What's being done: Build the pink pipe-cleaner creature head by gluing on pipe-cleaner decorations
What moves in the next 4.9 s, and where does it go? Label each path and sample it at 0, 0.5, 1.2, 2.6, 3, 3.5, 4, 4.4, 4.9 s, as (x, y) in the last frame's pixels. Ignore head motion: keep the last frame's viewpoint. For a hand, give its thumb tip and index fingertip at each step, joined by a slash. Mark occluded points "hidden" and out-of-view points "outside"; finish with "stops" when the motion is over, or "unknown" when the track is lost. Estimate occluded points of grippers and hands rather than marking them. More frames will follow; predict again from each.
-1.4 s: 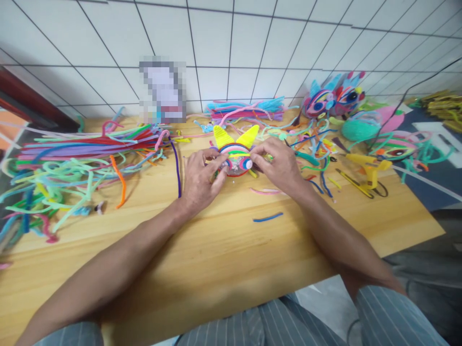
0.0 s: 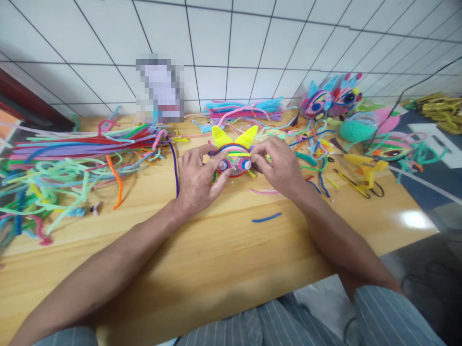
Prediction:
short yellow pipe cleaner: hidden (219, 184) (238, 178) hidden hidden hidden hidden hidden hidden
left hand: (225, 170)/(228, 152) (233, 173)/(234, 172) (251, 190)/(240, 192) (213, 170)/(215, 157) (219, 175)/(221, 153) (220, 176)/(224, 155) (222, 179)/(223, 152) (222, 179)/(224, 154) (224, 181)/(226, 155)
right hand: (253, 155)/(252, 160) (243, 170)/(240, 176) (244, 209)/(248, 189) (256, 153)/(253, 159) (254, 153)/(252, 159) stops

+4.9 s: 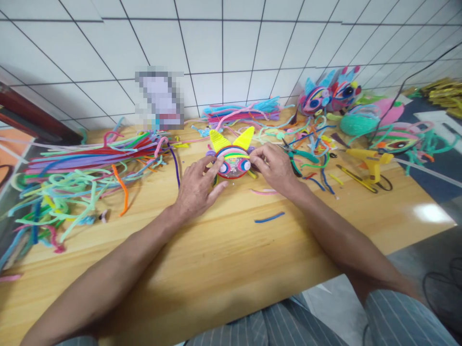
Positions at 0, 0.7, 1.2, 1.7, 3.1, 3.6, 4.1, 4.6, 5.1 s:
short yellow pipe cleaner: hidden hidden (237, 192) (257, 211) (259, 210) (256, 204) (254, 206) (258, 207) (254, 204)
green-handled pliers: (300, 156) (300, 156) (300, 156) (300, 156) (300, 156) (300, 156) (300, 156) (298, 166) (303, 166)
left hand: (225, 183)/(225, 158) (225, 184)/(225, 157) (236, 195)/(240, 193) (248, 222)/(247, 224) (254, 224)/(255, 227) (251, 219)/(253, 220) (259, 223)/(255, 215) (261, 225)/(252, 217) (261, 223)/(250, 215)
right hand: (251, 157)/(251, 162) (254, 154)/(252, 160) (253, 186)/(249, 191) (318, 212)/(307, 215) (296, 161)/(290, 160) (288, 162)/(297, 152) (308, 156)/(310, 139) (305, 162)/(300, 157) (314, 161)/(308, 156)

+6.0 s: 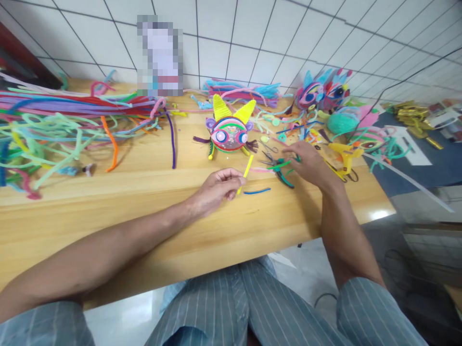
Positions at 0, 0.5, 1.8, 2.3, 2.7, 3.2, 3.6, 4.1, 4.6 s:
short yellow pipe cleaner: (246, 171) (246, 183) (237, 173) (239, 174) (248, 181) (246, 180) (247, 181) (247, 182) (263, 188)
green-handled pliers: (279, 164) hidden (286, 171) (286, 171) (286, 171) (286, 171) (286, 171) (287, 164) (372, 143)
left hand: (250, 183)/(242, 182) (252, 193)/(244, 185) (235, 168)/(230, 169) (241, 174)/(235, 174) (250, 190)/(243, 189) (247, 190)/(240, 185) (248, 191)/(242, 185) (249, 193)/(242, 189) (259, 195)/(251, 193)
right hand: (285, 158)/(279, 155) (250, 169)/(251, 170) (243, 178)/(237, 176) (245, 172)/(247, 176) (269, 165)/(270, 163) (278, 176)/(281, 169) (292, 165)/(291, 163) (289, 157)/(285, 153) (323, 146)/(319, 145)

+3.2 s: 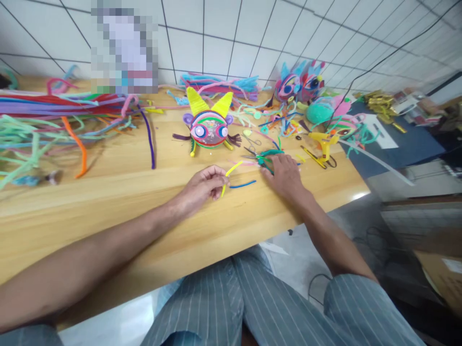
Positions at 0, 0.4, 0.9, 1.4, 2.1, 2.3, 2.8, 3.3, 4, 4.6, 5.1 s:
short yellow pipe cleaner: (229, 173) (231, 174) (231, 176) (245, 180) (296, 132) (280, 94) (279, 111) (278, 119) (284, 126) (262, 124) (274, 134)
green-handled pliers: (263, 158) (263, 158) (266, 154) (321, 127) (342, 121) (360, 82) (369, 89) (313, 124) (332, 117) (282, 136) (279, 140)
short green pipe cleaner: (273, 168) (273, 168) (273, 168) (273, 168) (273, 168) (286, 155) (284, 143) stops
left hand: (231, 183)/(224, 179) (231, 184)/(226, 180) (233, 186)/(226, 183) (242, 187)/(234, 186) (299, 138)/(280, 138) (288, 113)/(267, 113) (285, 124)/(266, 125) (281, 133)/(267, 131) (290, 140)/(271, 138) (268, 130)/(257, 131) (271, 142)/(260, 140)
right hand: (263, 168)/(265, 161) (275, 156)/(274, 155) (272, 149)/(268, 145) (301, 135)/(298, 135) (283, 135)/(270, 148) (284, 147)/(282, 151) (294, 150)/(286, 145) (250, 163)/(271, 117) (274, 147)/(270, 130) (262, 168)/(252, 152) (262, 168)/(252, 157)

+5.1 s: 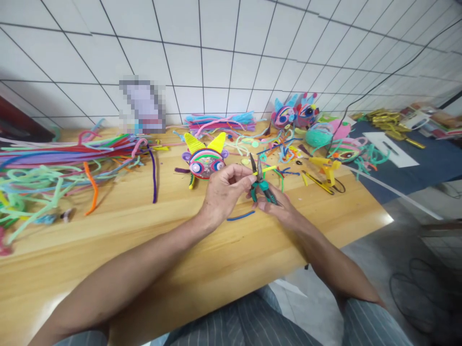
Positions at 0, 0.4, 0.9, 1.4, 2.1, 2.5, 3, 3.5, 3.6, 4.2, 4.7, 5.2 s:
short yellow pipe cleaner: (262, 171) (262, 170) (263, 171) (263, 172) (262, 173) (256, 179) (258, 183) (261, 190) (263, 193) (266, 196) (252, 205) (244, 210)
green-handled pliers: (260, 185) (260, 186) (260, 186) (260, 186) (261, 187) (263, 188) (306, 182) (299, 190) (302, 189) stops
left hand: (260, 179)/(251, 177) (259, 179)/(251, 179) (264, 180)/(253, 178) (263, 179)/(253, 178) (263, 180)/(254, 179) (264, 183)/(254, 182) (264, 187)/(252, 186) (265, 195)/(253, 190) (266, 197)/(255, 192) (259, 198)/(261, 201) (242, 206)/(248, 206) (235, 213)/(239, 214)
right hand: (256, 203)/(248, 189) (254, 203)/(248, 193) (255, 202)/(253, 196) (255, 203)/(254, 197) (256, 203)/(255, 198) (259, 202)/(258, 199) (299, 191)/(302, 187) (286, 191)/(287, 182) (273, 196)/(269, 191) (270, 195)/(271, 201) (258, 206)/(249, 208) (250, 210)/(244, 215)

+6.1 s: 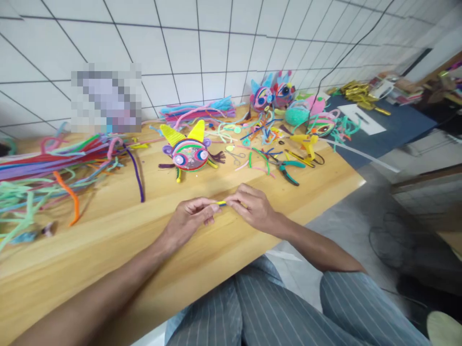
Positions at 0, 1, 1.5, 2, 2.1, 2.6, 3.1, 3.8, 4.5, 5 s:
short yellow pipe cleaner: (222, 203) (202, 202) stops
yellow hot glue gun: (305, 142) (278, 136) (255, 131) (223, 157) (221, 157) (215, 162) (210, 164) (216, 163) stops
left hand: (221, 209)/(219, 211) (184, 182)/(165, 166) (197, 172)/(183, 152) (204, 172)/(184, 149) (204, 173)/(184, 147) (205, 174)/(188, 148) stops

